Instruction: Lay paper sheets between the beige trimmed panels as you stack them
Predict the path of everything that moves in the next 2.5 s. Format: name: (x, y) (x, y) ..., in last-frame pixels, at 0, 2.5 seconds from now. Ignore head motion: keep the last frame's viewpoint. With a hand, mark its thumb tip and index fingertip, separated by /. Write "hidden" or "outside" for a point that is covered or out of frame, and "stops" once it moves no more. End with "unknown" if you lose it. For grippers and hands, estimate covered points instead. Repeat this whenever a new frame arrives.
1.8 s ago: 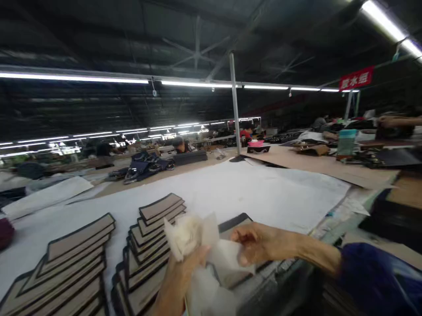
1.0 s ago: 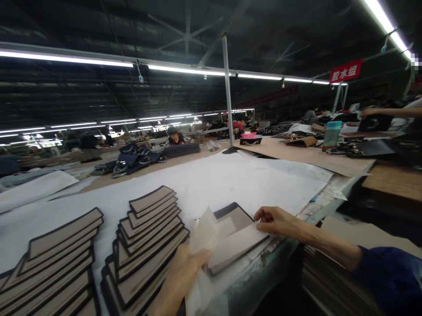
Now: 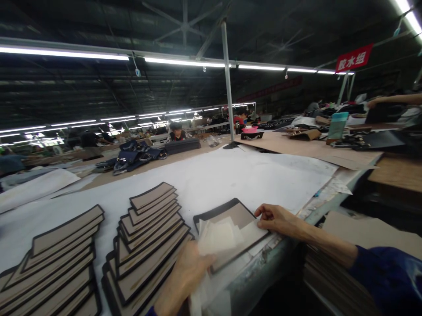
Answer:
left hand: (213, 256)/(210, 266) (209, 252)/(213, 241)
right hand: (258, 224)/(255, 218) (221, 262)/(218, 268)

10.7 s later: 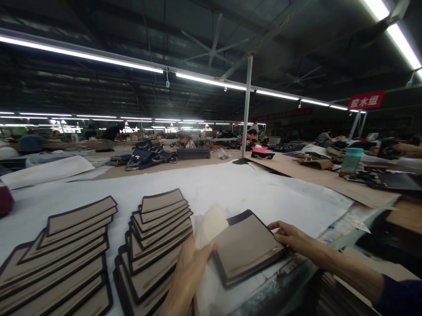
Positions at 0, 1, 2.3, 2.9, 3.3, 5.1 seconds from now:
bundle of white paper sheets: (208, 241) (211, 242) (211, 242) (229, 254) (229, 258) (213, 243)
thin white paper sheet: hidden (232, 216) (244, 239) (259, 257) (258, 260) (252, 258)
left hand: (214, 243)/(214, 247) (223, 240)/(227, 252) (224, 247)/(222, 242) (231, 265)/(228, 275) (229, 268)/(226, 275) (218, 245)/(218, 248)
right hand: (274, 237)/(268, 230) (232, 216)/(234, 222) (262, 222)/(265, 229) (275, 242)/(271, 235) (272, 243)/(270, 237) (261, 210)/(262, 213)

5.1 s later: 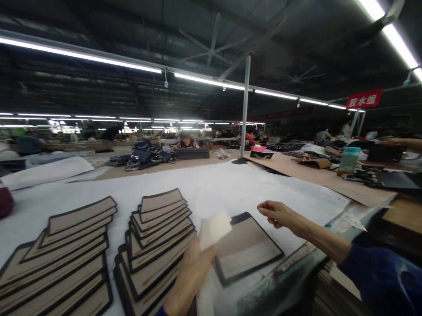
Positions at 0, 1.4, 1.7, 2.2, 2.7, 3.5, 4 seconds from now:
bundle of white paper sheets: (212, 242) (201, 235) (195, 240) (209, 239) (214, 242) (196, 246) (198, 238)
thin white paper sheet: hidden hidden hidden hidden hidden (221, 284) (220, 239)
beige panel with black trim: (161, 200) (163, 189) (199, 184) (246, 240) (247, 244) stops
left hand: (217, 244)/(217, 247) (213, 237)/(213, 254) (207, 229)/(203, 250) (217, 242)/(211, 261) (219, 247)/(213, 265) (207, 227)/(208, 225) (209, 226)/(209, 230)
right hand: (259, 210)/(261, 212) (179, 179)/(182, 179) (217, 178)/(217, 179) (264, 225)/(266, 222) (266, 233)/(265, 225) (220, 268)/(233, 277) (232, 220)/(239, 224)

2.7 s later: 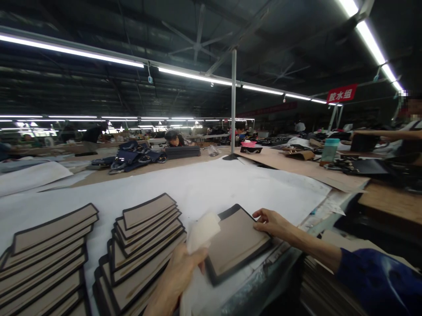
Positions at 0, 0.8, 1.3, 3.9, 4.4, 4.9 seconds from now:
bundle of white paper sheets: (201, 242) (181, 249) (183, 241) hidden hidden (209, 241)
thin white paper sheet: hidden (204, 288) (203, 241) (241, 253) stops
left hand: (206, 247)/(200, 267) (191, 228)/(194, 225) (194, 227)/(195, 230) unknown
right hand: (254, 226)/(253, 219) (203, 272)/(219, 278) (215, 219)/(224, 222) (261, 238)/(259, 230) (260, 231)/(259, 224) (195, 202)/(195, 200)

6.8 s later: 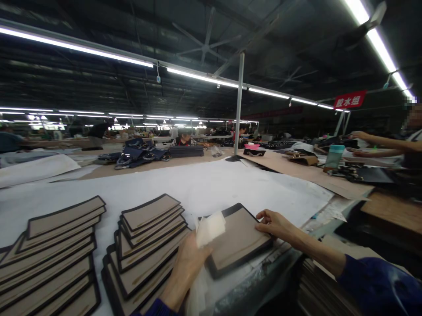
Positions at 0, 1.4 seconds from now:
left hand: (209, 248)/(210, 239) (217, 237)/(217, 246)
right hand: (254, 227)/(257, 220) (213, 209)/(221, 219)

